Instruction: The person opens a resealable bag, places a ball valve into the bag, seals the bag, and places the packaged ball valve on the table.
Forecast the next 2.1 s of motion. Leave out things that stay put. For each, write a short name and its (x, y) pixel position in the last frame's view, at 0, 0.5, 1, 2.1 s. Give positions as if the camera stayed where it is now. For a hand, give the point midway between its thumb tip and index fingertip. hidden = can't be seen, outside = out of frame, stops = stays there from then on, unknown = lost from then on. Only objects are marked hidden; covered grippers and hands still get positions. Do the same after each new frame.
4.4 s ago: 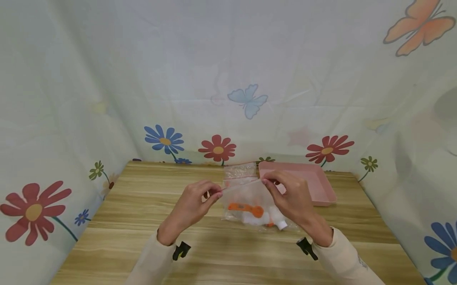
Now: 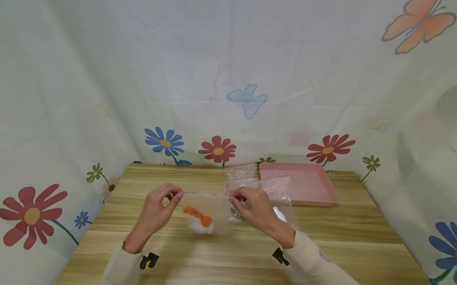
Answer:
clear resealable bag containing white ball valve with orange handle: (204, 214) (204, 213) (206, 209) (210, 204)
left hand: (188, 193) (188, 191) (192, 183) (199, 178)
right hand: (234, 198) (232, 195) (233, 184) (235, 175)

